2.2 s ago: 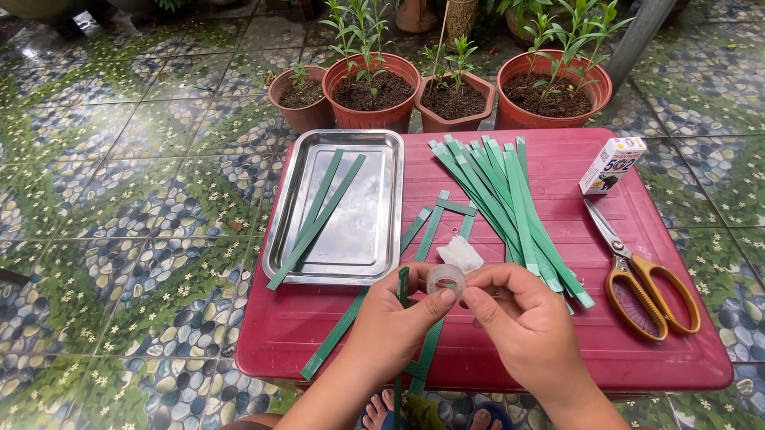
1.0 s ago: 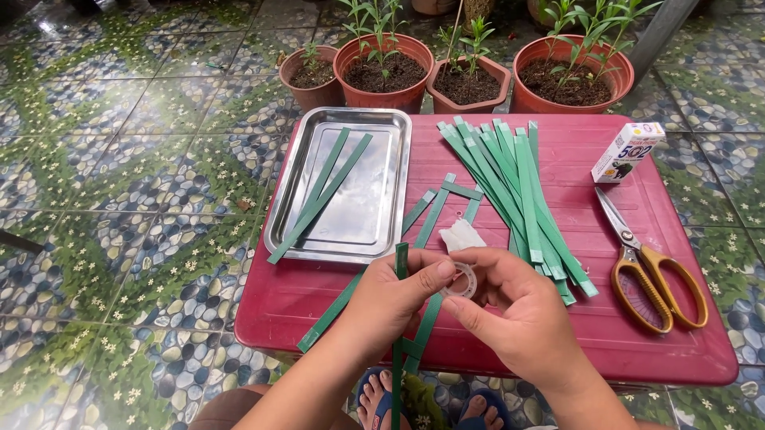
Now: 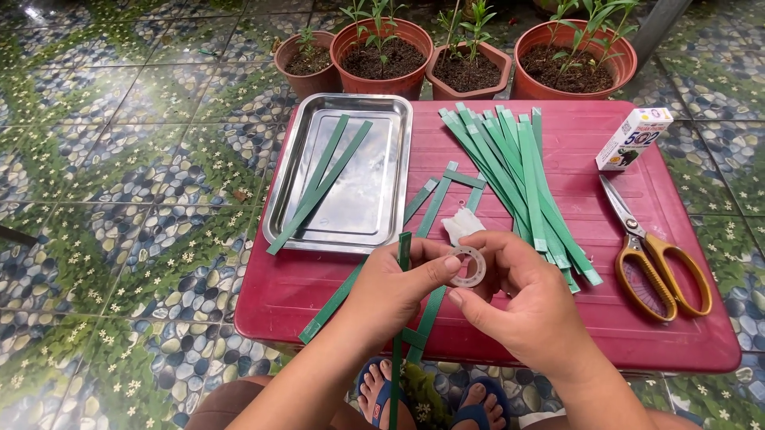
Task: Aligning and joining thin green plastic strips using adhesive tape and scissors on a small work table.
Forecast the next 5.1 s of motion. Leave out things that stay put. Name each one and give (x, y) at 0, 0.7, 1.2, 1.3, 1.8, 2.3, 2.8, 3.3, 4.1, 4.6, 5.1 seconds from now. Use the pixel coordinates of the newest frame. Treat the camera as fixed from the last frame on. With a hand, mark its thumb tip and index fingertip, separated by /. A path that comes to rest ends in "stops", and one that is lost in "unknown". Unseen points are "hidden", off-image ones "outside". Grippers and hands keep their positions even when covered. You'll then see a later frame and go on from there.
left hand: (460, 260)/(459, 262) (463, 266)/(456, 265) (449, 245)/(460, 252) (453, 251)/(456, 266) (461, 259)/(456, 262) stops
right hand: (454, 295)/(460, 251) (450, 287)/(460, 252) (454, 286)/(458, 244) (455, 288)/(459, 244) (445, 298)/(455, 252) (445, 302)/(470, 258) (446, 305)/(475, 275) (445, 305)/(472, 268) (446, 297)/(492, 301) stops

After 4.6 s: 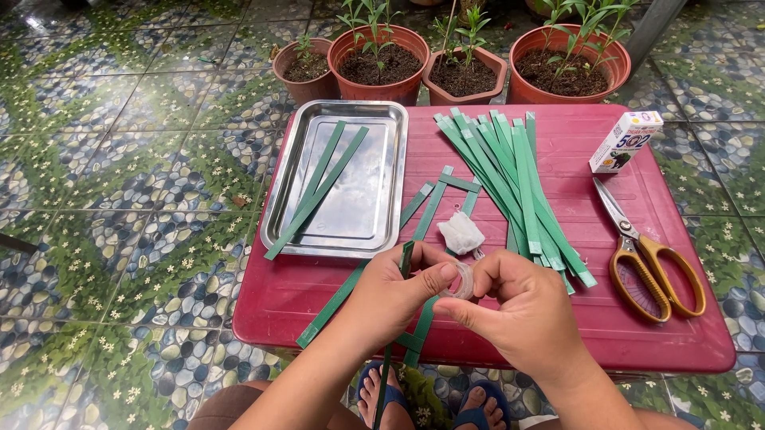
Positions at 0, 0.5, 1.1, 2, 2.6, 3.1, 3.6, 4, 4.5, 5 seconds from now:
small roll of clear tape: (460, 281) (459, 279) (461, 280) (461, 281) (471, 259) (466, 267) (474, 259) (447, 297) (487, 284) (450, 302)
long green plastic strip: (388, 352) (386, 353) (385, 356) (385, 354) (395, 347) (389, 353) (393, 332) (407, 303) (457, 364) (461, 335)
left hand: (453, 268)/(449, 273) (453, 267)/(447, 270) (454, 268)/(450, 271) (454, 271)/(450, 269) (446, 263)/(444, 244) (444, 262)/(438, 271) (409, 257)/(410, 244) (362, 243)/(356, 240) (362, 219)/(392, 239) (427, 243)/(443, 248)
right hand: (439, 305)/(484, 300) (439, 302)/(481, 302) (440, 304)/(484, 298) (437, 308)/(473, 279) (464, 266)/(471, 247) (465, 269)/(461, 248) (467, 268)/(472, 244) (450, 293)/(441, 299) (497, 282)/(482, 273) (451, 310)/(446, 289)

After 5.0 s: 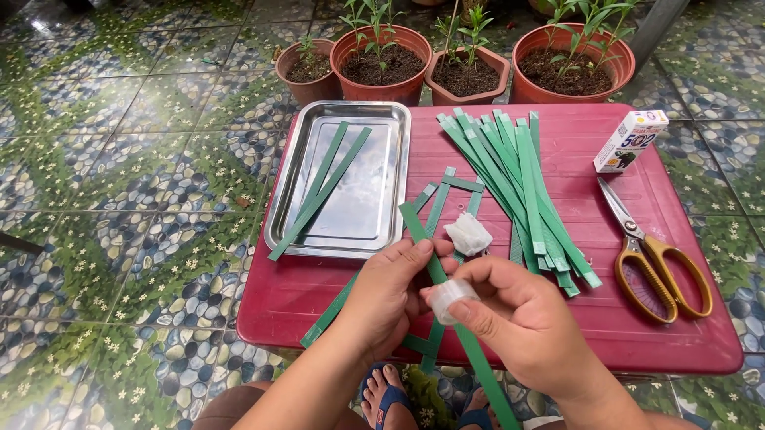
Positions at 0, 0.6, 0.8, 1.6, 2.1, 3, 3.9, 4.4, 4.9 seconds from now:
small roll of clear tape: (453, 301) (481, 259) (480, 259) (483, 255) (484, 261) (483, 264) (483, 267) (479, 270) (476, 271)
long green plastic strip: (464, 334) (407, 322) (419, 323) (422, 329) (419, 340) (394, 381) (456, 255) stops
left hand: (429, 242)/(446, 247) (420, 241)/(461, 247) (424, 245)/(467, 239) (443, 258)/(453, 259) (445, 263)/(454, 259) stops
right hand: (454, 309)/(449, 289) (478, 267)/(484, 243) (478, 269)/(483, 244) (472, 265)/(482, 244) (477, 265)/(482, 246) (475, 267)/(482, 255) (474, 265)/(475, 255) (473, 267)/(469, 256) (474, 269)/(465, 257)

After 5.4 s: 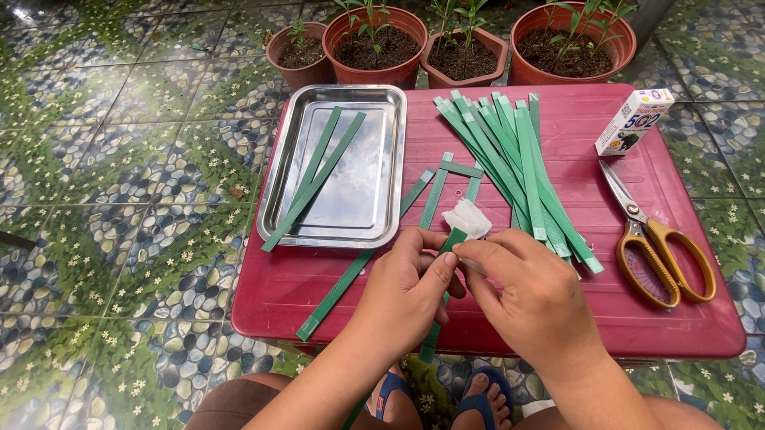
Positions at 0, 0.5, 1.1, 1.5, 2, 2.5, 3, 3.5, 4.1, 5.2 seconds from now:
small roll of clear tape: (472, 263) (470, 261) (469, 261) (477, 254) (481, 250) (480, 251) (484, 250) (484, 250) (481, 252) (477, 258)
long green plastic strip: (453, 241) (449, 243) (446, 239) (453, 238) (444, 258) (447, 252) (458, 234) stops
left hand: (451, 255)/(450, 255) (445, 253)/(448, 260) (445, 244)/(439, 262) (454, 251)/(447, 233) (455, 267)/(455, 224) (452, 263)/(455, 234) (452, 252)/(451, 243) (451, 251)/(452, 242) (446, 251)/(449, 247) (452, 249)/(449, 261)
right hand: (468, 258)/(460, 249) (474, 265)/(472, 238) (469, 259)/(471, 237) (471, 255)/(481, 230) (476, 254)/(489, 227) (476, 255)/(486, 229) (474, 252)/(488, 229) (478, 251)/(486, 235) (475, 250)/(479, 239) (471, 254)/(472, 247)

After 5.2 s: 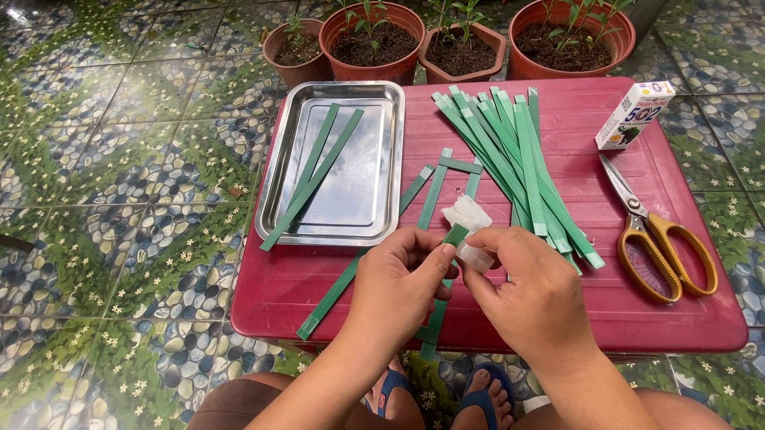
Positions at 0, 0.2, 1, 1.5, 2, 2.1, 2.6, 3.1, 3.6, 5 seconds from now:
long green plastic strip: (454, 236) (453, 237) (444, 239) (443, 239) (443, 242) (444, 242) (442, 239) (436, 243) (433, 253) (452, 234)
left hand: (450, 248)/(447, 261) (448, 249)/(446, 264) (439, 252)/(437, 266) (439, 252)/(434, 270) (438, 252)/(438, 267) (438, 252)/(441, 264) (439, 245)/(435, 270) (442, 257)/(430, 249) (446, 262)/(449, 246) (443, 249)/(450, 244)
right hand: (470, 253)/(470, 246) (471, 255)/(469, 245) (466, 257)/(465, 257) (466, 259)/(451, 247) (465, 258)/(460, 251) (464, 257)/(461, 251) (469, 260)/(464, 258) (470, 260)/(467, 256) (477, 256)/(472, 252) (481, 246)/(481, 248)

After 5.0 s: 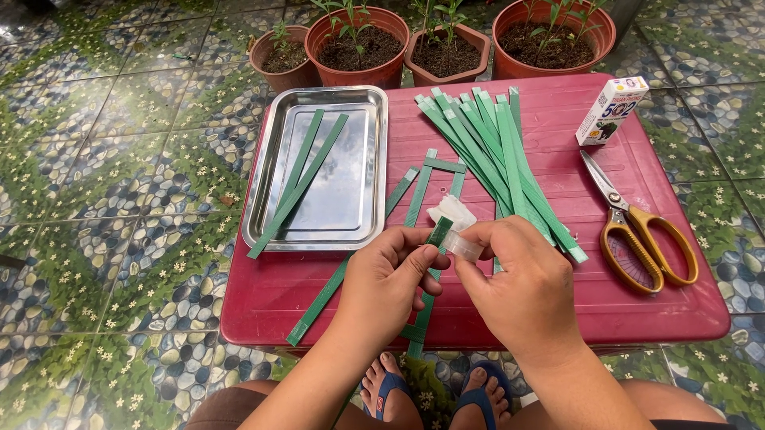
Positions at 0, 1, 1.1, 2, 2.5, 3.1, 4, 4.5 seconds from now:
long green plastic strip: (439, 234) (440, 235) (440, 235) (434, 235) (429, 256) (438, 236) (439, 236) (412, 308)
left hand: (430, 249)/(438, 243) (430, 248)/(437, 244) (431, 249)/(438, 245) (430, 240)/(430, 256) (440, 266)/(440, 228) (431, 254)/(445, 230) (431, 252)/(444, 236) (434, 253)/(445, 236)
right hand: (467, 244)/(466, 247) (465, 247)/(467, 251) (462, 249)/(466, 250) (461, 254)/(457, 259) (466, 248)/(465, 251) (460, 245)/(464, 245) (467, 244)/(467, 240) (472, 244)/(471, 245)

